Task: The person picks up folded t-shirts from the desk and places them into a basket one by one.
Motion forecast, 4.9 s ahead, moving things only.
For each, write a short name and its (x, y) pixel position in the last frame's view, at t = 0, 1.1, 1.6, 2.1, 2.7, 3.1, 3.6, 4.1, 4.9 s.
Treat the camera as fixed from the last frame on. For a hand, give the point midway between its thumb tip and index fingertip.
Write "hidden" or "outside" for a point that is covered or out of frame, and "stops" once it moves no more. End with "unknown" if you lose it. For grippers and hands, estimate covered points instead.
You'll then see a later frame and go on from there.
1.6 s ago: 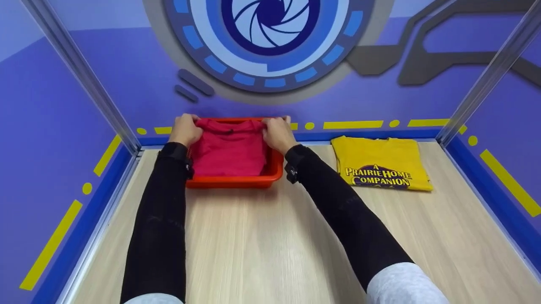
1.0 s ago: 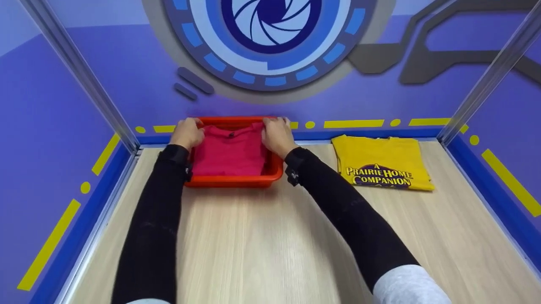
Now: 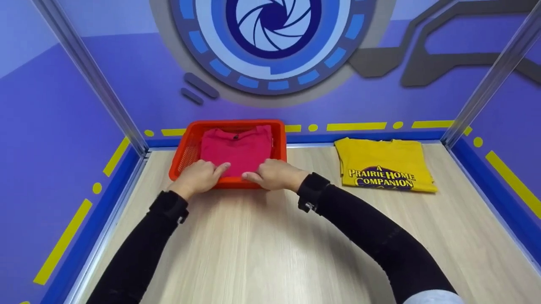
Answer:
yellow printed folded t-shirt: (385, 165) (381, 163) (354, 164) (329, 168) (326, 170) (325, 174) (325, 188) (324, 198) (324, 212)
left hand: (225, 177) (283, 213) (287, 215) (314, 199) (313, 172) (313, 179) (312, 196) (310, 203) (300, 218)
right hand: (260, 185) (397, 165) (370, 168) (344, 175) (341, 175) (341, 181) (343, 195) (342, 204) (344, 210)

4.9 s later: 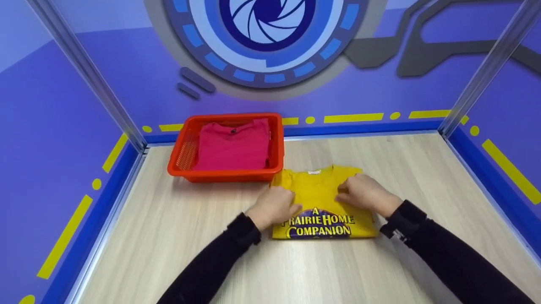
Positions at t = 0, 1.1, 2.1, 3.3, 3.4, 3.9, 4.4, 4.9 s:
yellow printed folded t-shirt: (321, 203) (321, 215) (321, 216) (324, 214) (326, 215) (325, 200) (316, 164) (293, 166)
left hand: (299, 209) (291, 218) (286, 196) (292, 188) (294, 188) (291, 180) (278, 153) (251, 146)
right hand: (342, 201) (348, 205) (346, 187) (352, 185) (354, 184) (362, 172) (364, 150) (340, 150)

